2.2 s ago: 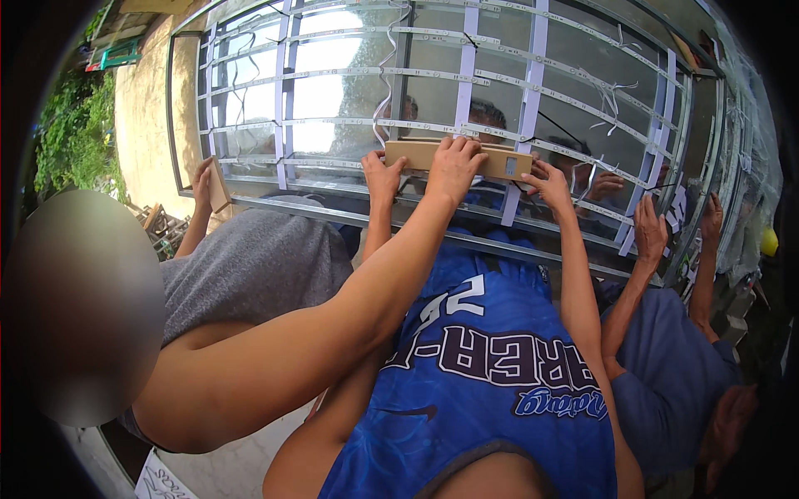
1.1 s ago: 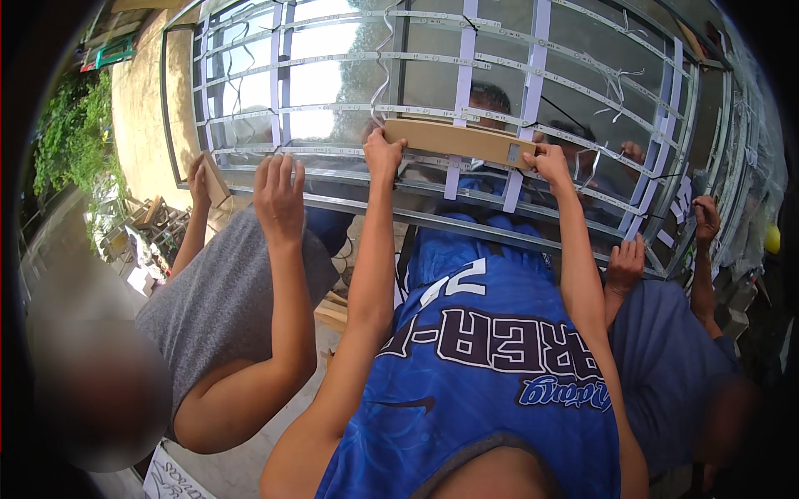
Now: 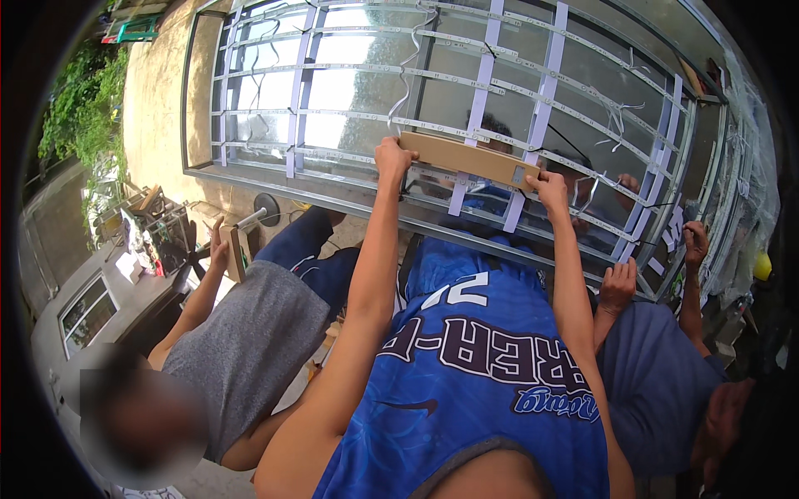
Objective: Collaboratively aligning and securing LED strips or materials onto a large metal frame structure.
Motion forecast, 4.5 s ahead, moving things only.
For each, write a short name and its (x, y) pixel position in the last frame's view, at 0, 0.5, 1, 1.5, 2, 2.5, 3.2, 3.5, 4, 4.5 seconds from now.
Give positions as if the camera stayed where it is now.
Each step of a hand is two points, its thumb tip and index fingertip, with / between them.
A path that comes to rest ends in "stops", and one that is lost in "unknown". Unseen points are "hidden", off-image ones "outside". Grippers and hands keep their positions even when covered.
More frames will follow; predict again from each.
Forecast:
left hand: (417, 155)/(403, 144) (421, 154)/(405, 145) (428, 147)/(423, 143) (410, 165)/(401, 158) stops
right hand: (526, 176)/(531, 177) (531, 168)/(540, 174) (547, 162)/(543, 170) (575, 215)/(579, 214) (571, 215)/(571, 226) (571, 216)/(573, 220) (571, 224)/(572, 225) stops

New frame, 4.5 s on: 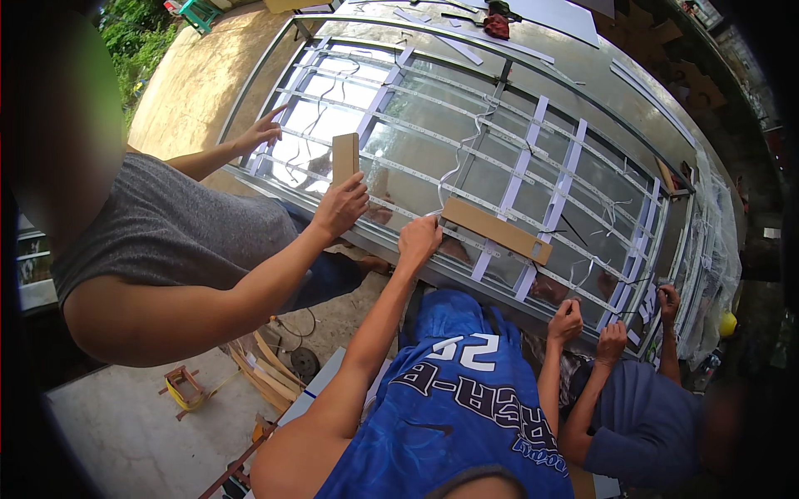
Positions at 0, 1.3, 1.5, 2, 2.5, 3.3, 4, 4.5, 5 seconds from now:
black zip tie: (572, 228) (572, 228) (572, 228) (572, 228) (572, 228) (572, 228) (572, 228) (587, 236) (547, 188)
left hand: (441, 228)/(434, 228) (426, 225)/(417, 233) (423, 224)/(414, 231) (416, 217)/(407, 223) (413, 216)/(403, 220) (411, 217)/(400, 222) (546, 215)/(545, 210) (574, 228)/(574, 228) (528, 204)/(530, 199)
right hand: (571, 299)/(568, 305) (563, 298)/(563, 306) (559, 300)/(559, 308) (558, 297)/(557, 304) (555, 298)/(555, 305) (554, 299)/(552, 307) (552, 303)/(550, 311) (557, 306)/(554, 315) (564, 259)/(564, 253)

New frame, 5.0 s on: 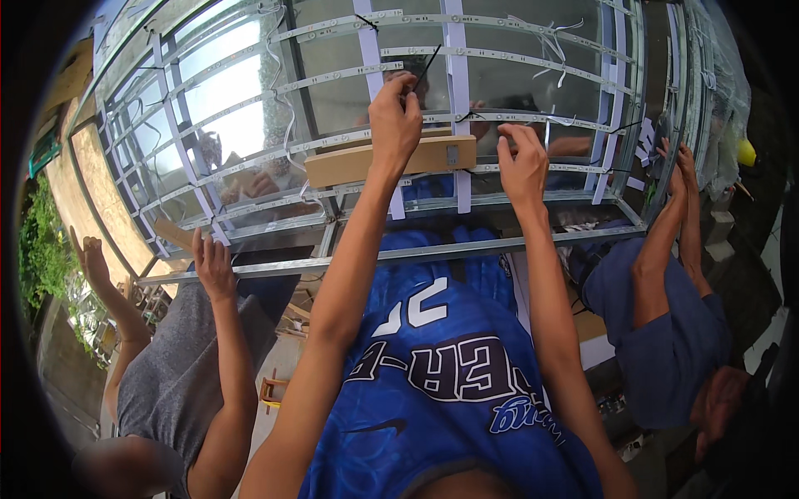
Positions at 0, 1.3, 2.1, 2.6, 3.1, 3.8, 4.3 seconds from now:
black zip tie: (426, 67) (408, 90) (413, 57) (406, 55) (421, 45) (448, 31) (444, 41)
left hand: (414, 93)/(416, 82) (400, 121)/(397, 114) (395, 90)/(397, 85) (390, 90)/(388, 83) (406, 62)/(405, 60) (429, 49)/(428, 48) (431, 50)/(435, 46)
right hand: (505, 139)/(504, 127) (482, 66)/(481, 50) (466, 82)/(461, 67) (451, 73)/(456, 52) (454, 29)/(452, 37) (456, 31)/(456, 42) (472, 37)/(464, 38)

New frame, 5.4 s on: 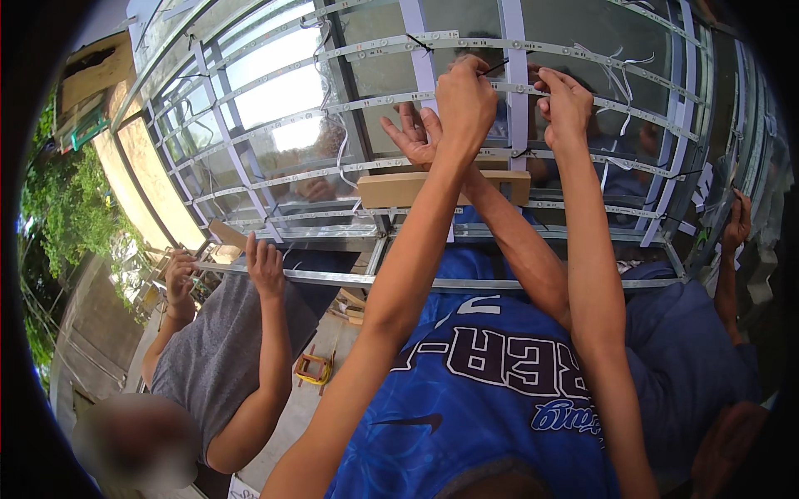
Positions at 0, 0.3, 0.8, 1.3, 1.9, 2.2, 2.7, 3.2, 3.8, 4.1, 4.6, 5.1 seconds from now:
black zip tie: (489, 70) (440, 70) (388, 153) (424, 73) (472, 6) outside outside outside outside outside stops
left hand: (480, 76)/(484, 70) (412, 100)/(412, 84) (372, 187)/(366, 172) (407, 119)/(411, 99) (457, 29)/(458, 22) outside outside outside outside outside outside outside
right hand: (542, 72)/(538, 71) (543, 81)/(541, 78) (531, 184)/(532, 176) (538, 140)/(538, 132) outside (539, 7)/(536, 1) (520, 11)/(525, 0) (530, 4)/(532, 2) outside outside outside outside

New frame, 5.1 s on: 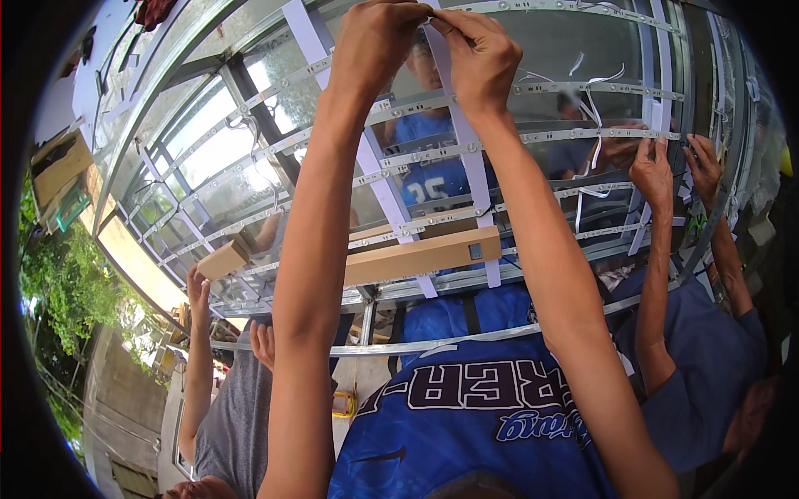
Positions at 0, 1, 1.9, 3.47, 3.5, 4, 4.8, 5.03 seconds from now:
left hand: (424, 17)/(434, 10) (417, 10)/(416, 14) (410, 18)/(406, 14) outside outside outside outside outside
right hand: (440, 21)/(441, 10) (437, 18)/(447, 7) (439, 25)/(454, 11) (448, 10)/outside (451, 12)/(449, 1) (453, 7)/outside stops

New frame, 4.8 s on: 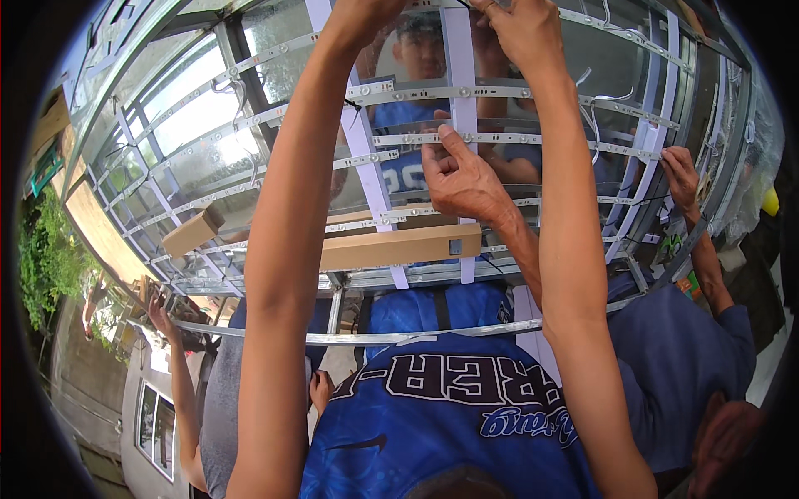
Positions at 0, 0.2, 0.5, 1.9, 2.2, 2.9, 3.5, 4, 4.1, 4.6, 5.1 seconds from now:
black zip tie: (464, 4) hidden hidden outside outside outside outside outside outside outside outside
right hand: outside outside outside outside outside outside outside (476, 5)/outside (483, 5)/outside (503, 2)/outside outside

